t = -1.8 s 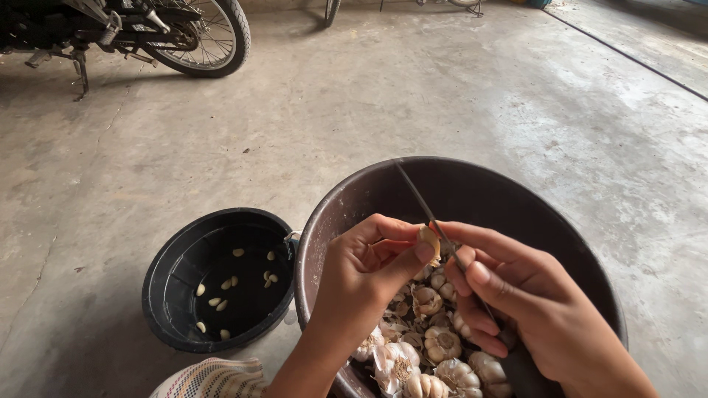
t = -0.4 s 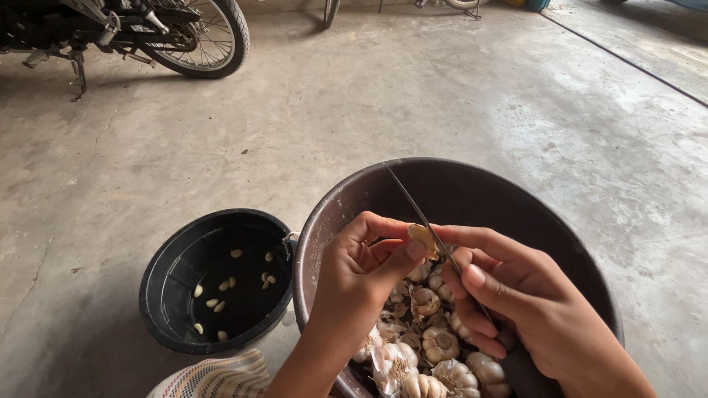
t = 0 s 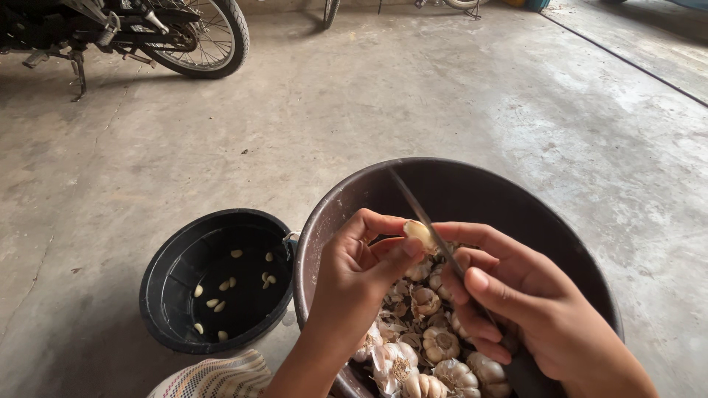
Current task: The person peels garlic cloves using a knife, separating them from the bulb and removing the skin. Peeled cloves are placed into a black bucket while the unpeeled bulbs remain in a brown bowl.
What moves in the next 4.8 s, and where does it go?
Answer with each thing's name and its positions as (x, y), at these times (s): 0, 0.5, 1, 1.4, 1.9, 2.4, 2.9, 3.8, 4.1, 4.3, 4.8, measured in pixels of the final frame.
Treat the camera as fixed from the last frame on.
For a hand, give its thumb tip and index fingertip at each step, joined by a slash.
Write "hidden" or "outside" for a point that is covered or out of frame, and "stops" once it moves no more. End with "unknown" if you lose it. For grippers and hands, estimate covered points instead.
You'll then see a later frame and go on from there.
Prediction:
black-handled knife: (465, 279) (466, 276) (466, 279) (466, 275) (469, 274) (462, 280) (465, 280) (484, 268) (468, 273) (461, 279) (458, 281)
plump garlic clove: (418, 234) (418, 234) (427, 243) (427, 243) (420, 231) (418, 236) (421, 234) (399, 218) (411, 226) (417, 230) (419, 233)
left hand: (416, 243)/(410, 234) (416, 243)/(411, 231) (426, 243)/(427, 237) (424, 245)/(424, 234) (412, 234)/(421, 218) (415, 235)/(419, 224) (417, 234)/(418, 226) (401, 222)/(405, 209) (416, 235)/(413, 208) (421, 239)/(414, 227) (419, 237)/(416, 232)
right hand: (468, 267)/(437, 238) (476, 260)/(436, 233) (467, 265)/(430, 235) (475, 262)/(435, 233) (470, 253)/(442, 242) (470, 269)/(435, 236) (469, 266)/(431, 235) (491, 247)/(458, 214) (475, 253)/(446, 230) (462, 267)/(433, 231) (461, 270)/(433, 231)

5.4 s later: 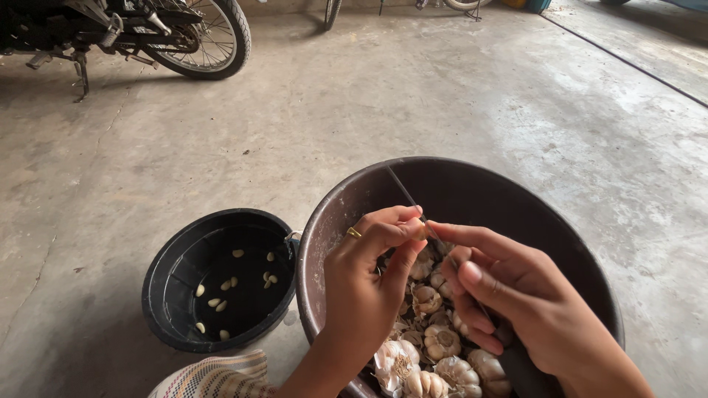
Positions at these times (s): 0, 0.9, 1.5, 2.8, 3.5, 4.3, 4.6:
black-handled knife: (465, 280) (492, 258) (462, 285) (496, 262) (463, 283) (470, 275) (469, 275)
plump garlic clove: (421, 232) (429, 239) (420, 249) (422, 234) (419, 242) (420, 240) (422, 238)
left hand: (422, 236)/(419, 231) (424, 256)/(427, 226) (423, 260)/(411, 239) (418, 251)/(415, 206) (429, 260)/(413, 234) (429, 254)/(416, 233) (425, 251)/(422, 228)
right hand: (471, 263)/(429, 233) (504, 235)/(468, 203) (477, 278)/(435, 245) (506, 242)/(464, 206) (466, 271)/(434, 232) (480, 258)/(434, 229) (476, 257)/(441, 228)

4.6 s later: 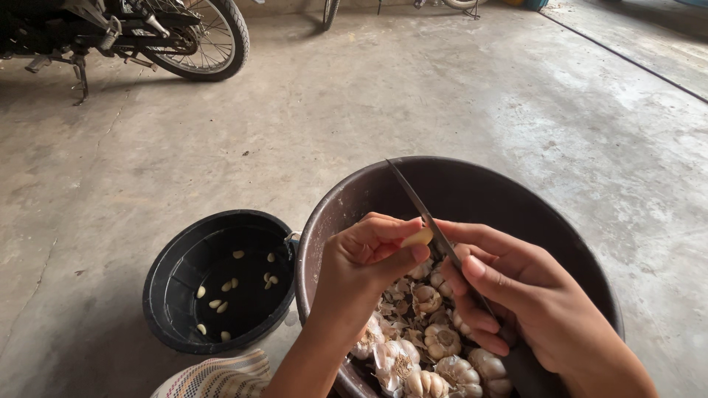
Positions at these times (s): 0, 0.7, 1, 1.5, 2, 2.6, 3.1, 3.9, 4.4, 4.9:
left hand: (421, 251)/(418, 228) (415, 239)/(415, 220) (408, 234)/(409, 220) (405, 236)/(406, 215) (405, 239)/(398, 214) (415, 248)/(400, 225) (416, 251)/(400, 230) (411, 244)/(396, 218) (409, 239)/(393, 226) (414, 244)/(387, 240)
right hand: (472, 257)/(437, 228) (481, 258)/(438, 231) (481, 260)/(436, 231) (473, 262)/(431, 235) (477, 248)/(438, 227) (466, 268)/(428, 243) (463, 267)/(430, 245) (474, 259)/(430, 237) (469, 266)/(428, 234) (465, 264)/(424, 236)

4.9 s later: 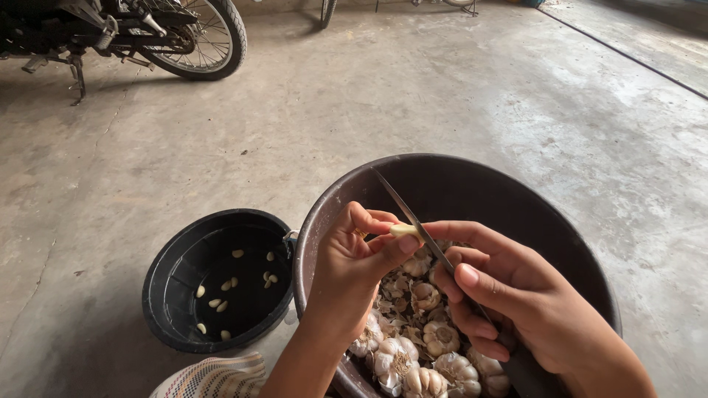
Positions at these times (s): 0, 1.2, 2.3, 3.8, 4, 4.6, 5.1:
black-handled knife: (457, 277) (463, 273) (458, 278) (459, 273) (459, 276) (468, 275) (500, 277)
plump garlic clove: (406, 232) (406, 223) (412, 231) (410, 230) (411, 231) (376, 215) hidden
left hand: (411, 242)/(384, 238) (406, 236)/(395, 220) (415, 241)/(397, 235) (414, 241)/(391, 234) (413, 241)/(390, 237) (376, 226)/(375, 215) (284, 217)/(286, 192)
right hand: (462, 262)/(421, 234) (469, 255)/(425, 229) (459, 260)/(420, 230) (462, 255)/(419, 230) (459, 256)/(419, 231) (463, 247)/(443, 241) (492, 221)/(485, 225)

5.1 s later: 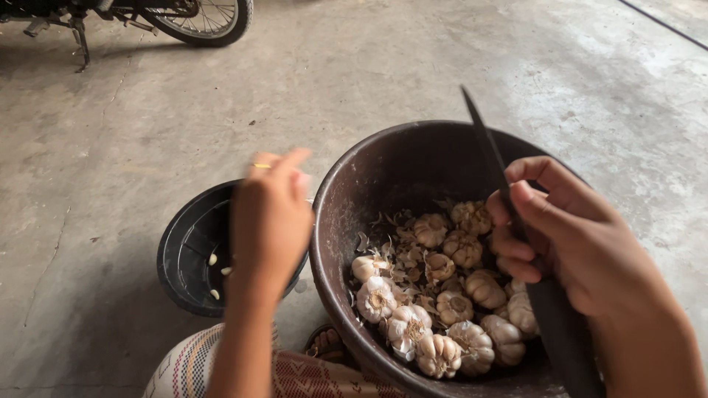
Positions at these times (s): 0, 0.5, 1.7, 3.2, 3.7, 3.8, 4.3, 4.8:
black-handled knife: (524, 243) (568, 206) (554, 226) (532, 223) (551, 218) (546, 219) (527, 229) (531, 229)
partial garlic bulb: (370, 269) (370, 269) (481, 231) (481, 216) (483, 200) (483, 203) (477, 233) (479, 251)
left hand: (301, 180)/(303, 155) (403, 238)/(400, 210) (462, 218)/(470, 209) (493, 233)/(467, 212) (478, 202)/(454, 192) (486, 213)/(467, 178) (522, 274)/(474, 208) (505, 283)/(484, 218)
right hand: (519, 186)/(510, 190) (576, 157)/(568, 157) (542, 169)/(519, 166) (488, 230)/(476, 211) (494, 211)/(488, 202) (489, 219)/(488, 206) (472, 248)/(482, 244) (489, 262)/(492, 250)

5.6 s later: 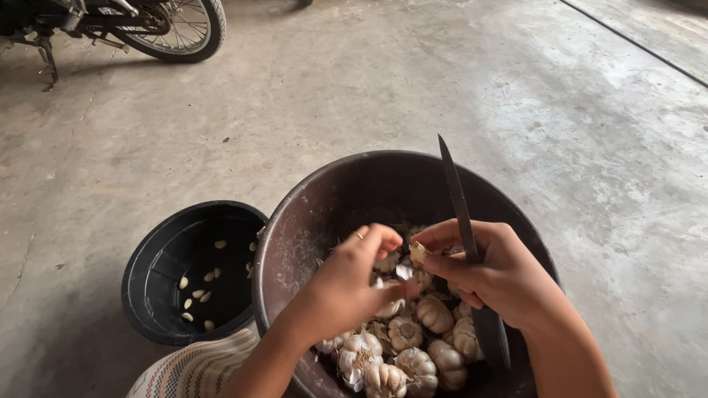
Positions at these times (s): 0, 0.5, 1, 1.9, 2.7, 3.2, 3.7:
black-handled knife: (472, 254) (474, 241) (477, 237) (475, 240) (431, 251) (425, 253) (419, 261)
partial garlic bulb: (387, 298) (359, 304) stops
small garlic clove: (418, 253) (418, 237) (422, 239) (422, 238) (388, 219) (382, 216) (380, 217)
left hand: (424, 287)/(402, 244) (418, 251)/(417, 238) (430, 261)/(421, 243) (400, 244)/(406, 234) (396, 227)/(382, 216) (392, 223)/(376, 214) (388, 222)/(376, 214)
right hand: (426, 260)/(418, 247) (426, 249)/(421, 239) (428, 247)/(429, 246) (429, 241)/(423, 235) (438, 235)/(422, 224) (428, 242)/(411, 224) (425, 252)/(395, 220)

